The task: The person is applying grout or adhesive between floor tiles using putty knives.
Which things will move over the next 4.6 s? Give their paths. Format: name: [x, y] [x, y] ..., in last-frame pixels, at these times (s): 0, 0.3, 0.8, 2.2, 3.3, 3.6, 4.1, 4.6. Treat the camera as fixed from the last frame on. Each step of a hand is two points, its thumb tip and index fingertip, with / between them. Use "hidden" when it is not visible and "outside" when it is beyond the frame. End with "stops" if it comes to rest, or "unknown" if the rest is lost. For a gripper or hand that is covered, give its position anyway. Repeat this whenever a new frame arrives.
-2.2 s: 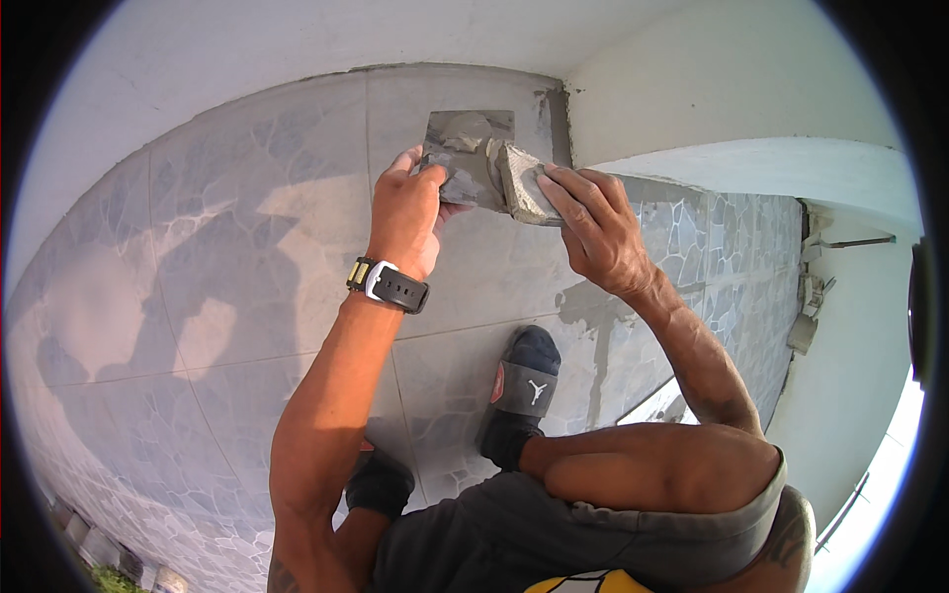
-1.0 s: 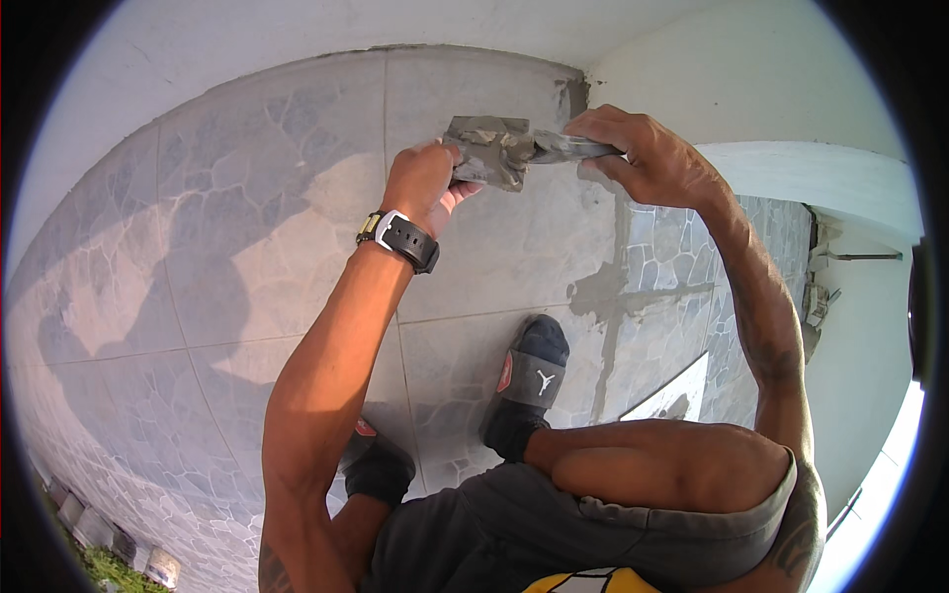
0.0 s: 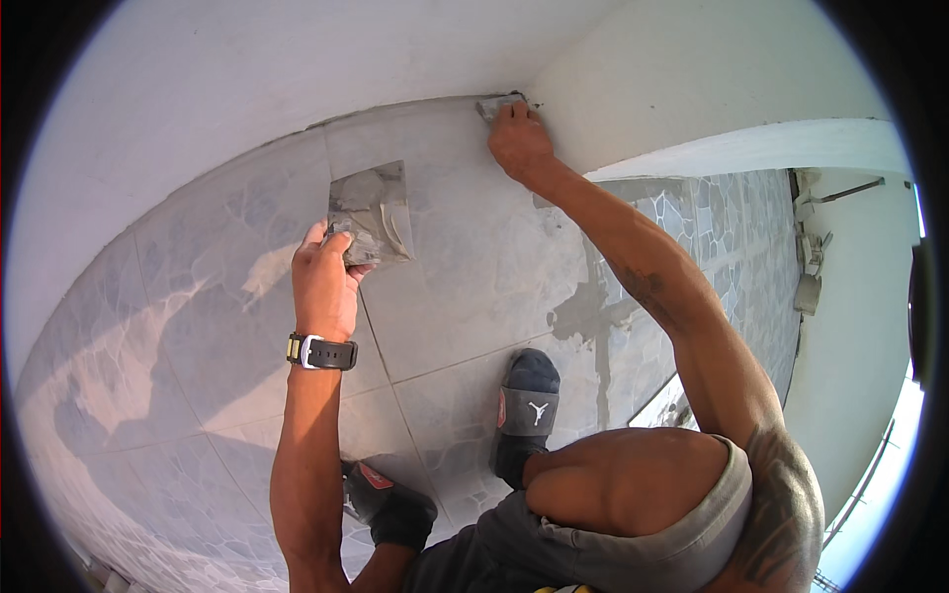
wide putty knife loaded with grout: [369, 215] [375, 213] [433, 192] [770, 104] [445, 157] [371, 204] [410, 256] [405, 263]
small putty knife: [500, 107] [511, 113] [539, 146] [806, 236] [598, 139] [469, 175] [501, 244] [499, 265]
left hand: [346, 235]/[348, 215] [348, 237]/[352, 212] [399, 214]/[402, 194] [798, 83]/[731, 45] [395, 94]/[426, 90] [335, 186]/[357, 165] [372, 253]/[391, 214] [369, 249]/[390, 232]
right hand: [511, 141]/[511, 128] [525, 154]/[523, 138] [559, 163]/[554, 159] [814, 263]/[804, 231] [646, 141]/[625, 127] [518, 183]/[502, 171] [547, 255]/[529, 237] [526, 273]/[516, 250]

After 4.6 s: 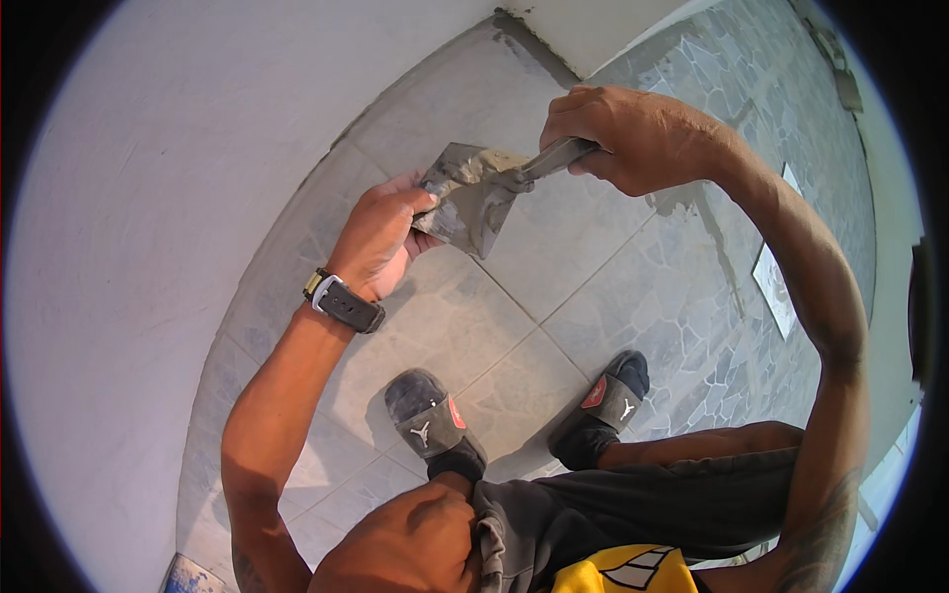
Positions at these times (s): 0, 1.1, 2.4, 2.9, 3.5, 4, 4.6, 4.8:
wide putty knife loaded with grout: [470, 197] [277, 181] [258, 180] [252, 177] [223, 192] [244, 207] [213, 231] [204, 237]
small putty knife: [552, 159] outside [394, 2] outside [375, 11] [403, 23] [372, 15] [337, 11]
left hand: [428, 192]/[447, 178] [244, 196]/[268, 177] [228, 195]/[249, 177] [219, 194]/[241, 174] [193, 209]/[217, 185] [213, 225]/[236, 201] [186, 248]/[207, 220] [181, 252]/[201, 222]
right hand: [579, 155]/[560, 139] [387, 4]/outside [384, 5]/outside [373, 13]/[382, 0] [379, 16]/[384, 3] [389, 24]/[413, 17] [352, 14]/[383, 10] [336, 18]/[358, 5]

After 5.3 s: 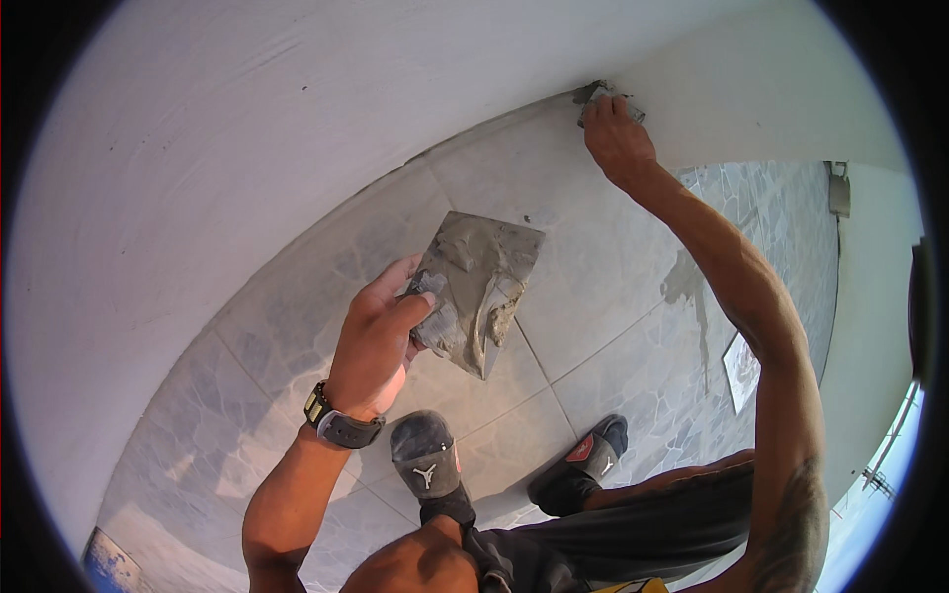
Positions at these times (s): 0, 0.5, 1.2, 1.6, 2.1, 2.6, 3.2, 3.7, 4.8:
wide putty knife loaded with grout: [474, 291] [492, 294] [504, 331] [586, 308] [602, 304] [553, 317] [563, 288] [546, 292] [540, 281]
small putty knife: [608, 101] [622, 127] [667, 195] [709, 215] [667, 125] [672, 170] [650, 97] [635, 105] [639, 108]
left hand: [428, 299]/[442, 262] [439, 306]/[451, 257] [463, 358]/[469, 303] [558, 321]/[557, 279] [585, 315]/[578, 278] [523, 333]/[522, 286] [533, 300]/[529, 259] [515, 303]/[516, 263] [505, 295]/[507, 252]
right hand: [605, 133]/[604, 119] [641, 146]/[631, 135] [678, 205]/[680, 196] [713, 217]/[713, 196] [657, 157]/[657, 149] [683, 184]/[685, 171] [638, 113]/[649, 110] [639, 116]/[652, 114] [627, 130]/[630, 118]

